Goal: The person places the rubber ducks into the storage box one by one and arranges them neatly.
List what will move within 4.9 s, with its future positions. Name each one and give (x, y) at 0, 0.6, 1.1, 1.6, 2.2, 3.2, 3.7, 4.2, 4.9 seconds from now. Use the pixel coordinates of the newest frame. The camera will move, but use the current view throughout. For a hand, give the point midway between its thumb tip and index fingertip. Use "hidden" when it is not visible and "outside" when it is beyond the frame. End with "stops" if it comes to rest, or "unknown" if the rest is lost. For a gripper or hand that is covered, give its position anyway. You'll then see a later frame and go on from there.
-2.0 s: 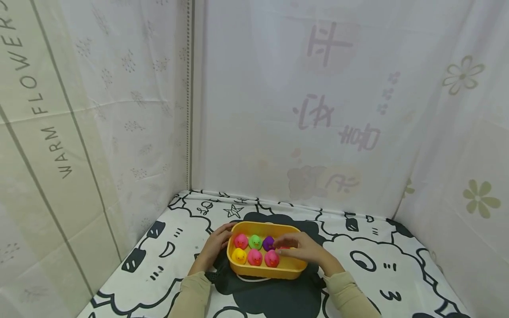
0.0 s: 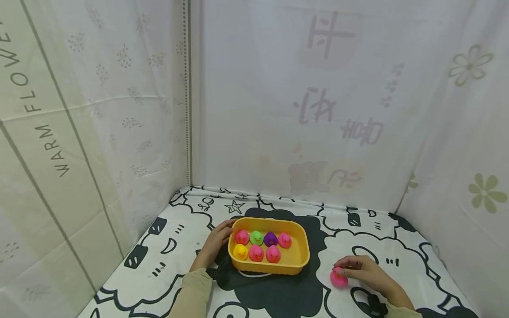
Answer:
pink rubber duck: (339, 277) (337, 269) (337, 267) (337, 266) (335, 260) (310, 233) (292, 246) (289, 252) (289, 256)
right hand: (332, 270) (331, 267) (331, 266) (332, 262) (329, 257) (302, 232) (285, 245) (281, 250) (281, 256)

